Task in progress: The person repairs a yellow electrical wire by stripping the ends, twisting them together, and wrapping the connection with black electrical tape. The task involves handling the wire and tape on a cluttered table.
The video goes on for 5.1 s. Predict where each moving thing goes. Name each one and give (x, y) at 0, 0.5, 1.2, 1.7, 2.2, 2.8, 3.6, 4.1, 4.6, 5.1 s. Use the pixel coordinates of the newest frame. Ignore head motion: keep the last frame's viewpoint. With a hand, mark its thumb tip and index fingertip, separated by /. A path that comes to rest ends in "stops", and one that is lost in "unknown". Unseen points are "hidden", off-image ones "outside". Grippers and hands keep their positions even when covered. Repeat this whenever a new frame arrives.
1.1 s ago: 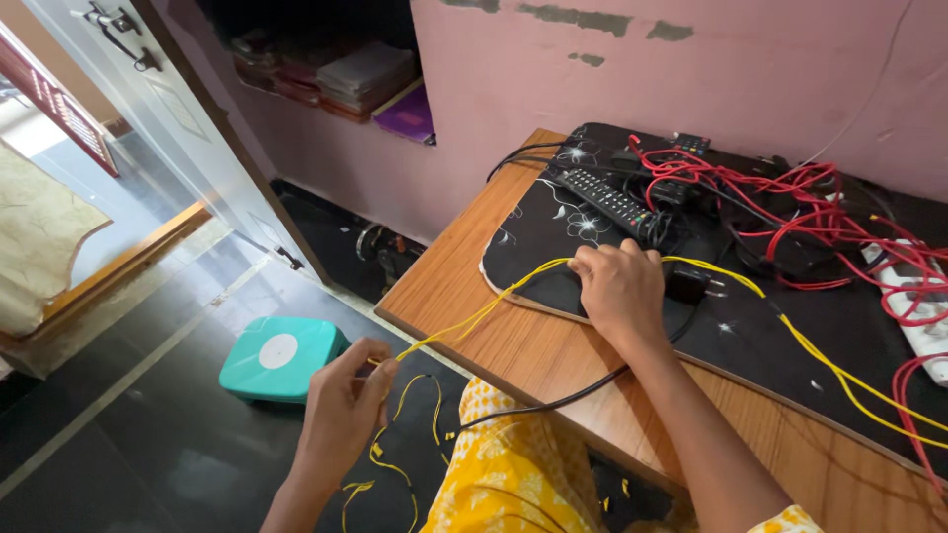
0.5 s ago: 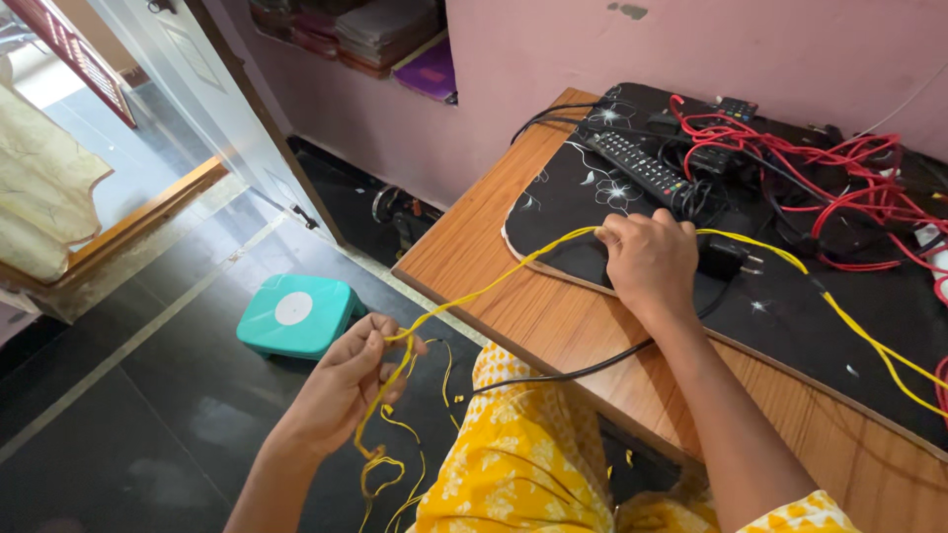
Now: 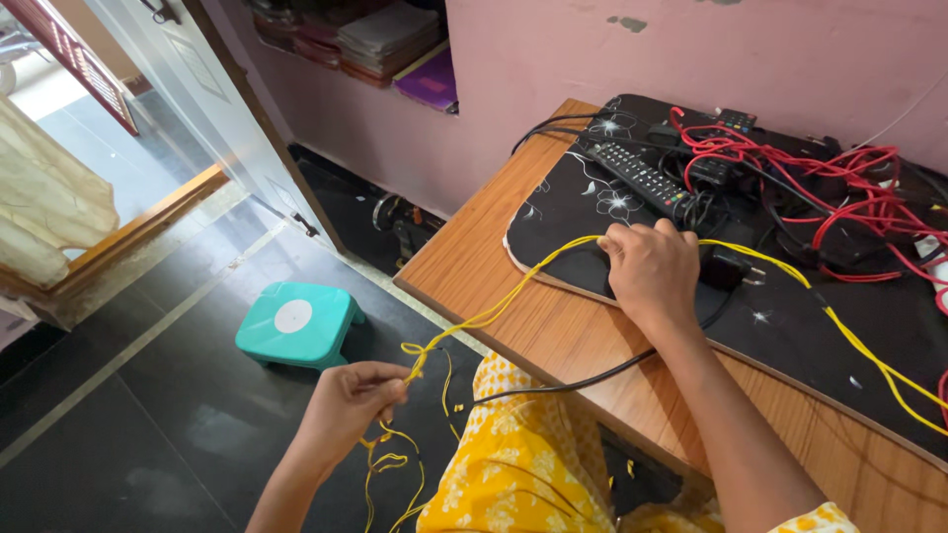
yellow electrical wire: (587, 240) (582, 240) (580, 245) (587, 238) (628, 175) (778, 115) (902, 87) (835, 147) (774, 214) (760, 294)
left hand: (403, 384)/(410, 374) (394, 375)/(394, 377) (384, 385)/(371, 389) (374, 368)/(370, 357) (385, 295)/(381, 288) (429, 252)/(438, 238) (598, 251)/(627, 230) (555, 263)/(579, 239) (541, 300)/(552, 284) (439, 396)/(405, 368)
right hand: (602, 239)/(612, 248) (601, 239)/(612, 246) (603, 237)/(611, 244) (605, 239)/(615, 248) (632, 205)/(640, 207) (762, 143)/(757, 145) (694, 223)/(705, 172) (646, 210)/(646, 202) (678, 257)/(686, 259) (745, 282)/(750, 248)

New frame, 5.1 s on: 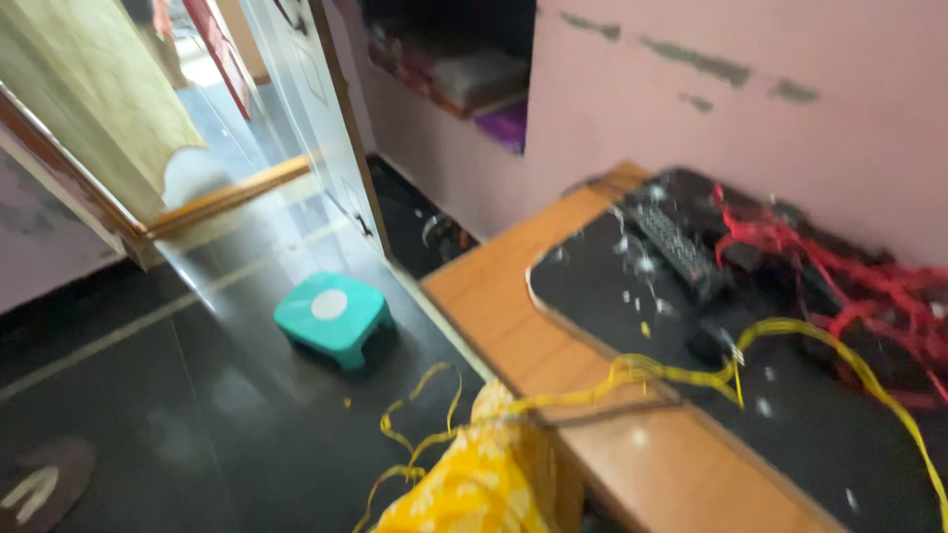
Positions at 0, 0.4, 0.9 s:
yellow electrical wire: (741, 348) (741, 348) (729, 392)
left hand: (435, 393)/(411, 360) (509, 462)/(521, 423) (622, 420)/(623, 373)
right hand: (749, 355)/(760, 323) (773, 430)/(810, 388) (670, 438)/(679, 400)

